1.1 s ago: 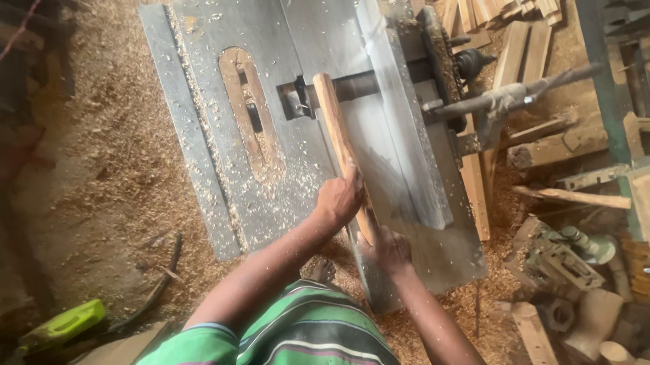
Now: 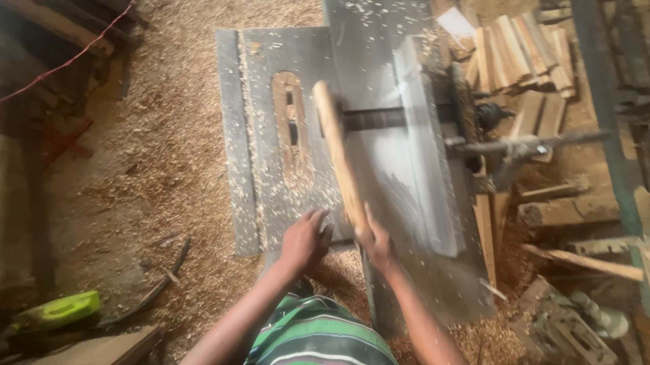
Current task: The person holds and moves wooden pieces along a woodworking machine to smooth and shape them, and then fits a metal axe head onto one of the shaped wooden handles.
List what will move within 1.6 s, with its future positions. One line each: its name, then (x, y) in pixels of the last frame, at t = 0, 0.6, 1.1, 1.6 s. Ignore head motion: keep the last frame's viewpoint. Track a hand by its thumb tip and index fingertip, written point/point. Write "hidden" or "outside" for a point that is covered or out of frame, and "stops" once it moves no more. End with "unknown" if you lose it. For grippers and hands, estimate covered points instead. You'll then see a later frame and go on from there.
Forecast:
long rounded wooden handle: (341, 162) (376, 253) (368, 181) (359, 125)
left hand: (329, 229)/(325, 213) (382, 255)/(378, 219) (371, 189)/(365, 165) (365, 139)/(356, 111)
right hand: (365, 228)/(365, 206) (383, 333)/(398, 305) (372, 258)/(386, 227) (364, 199)/(378, 168)

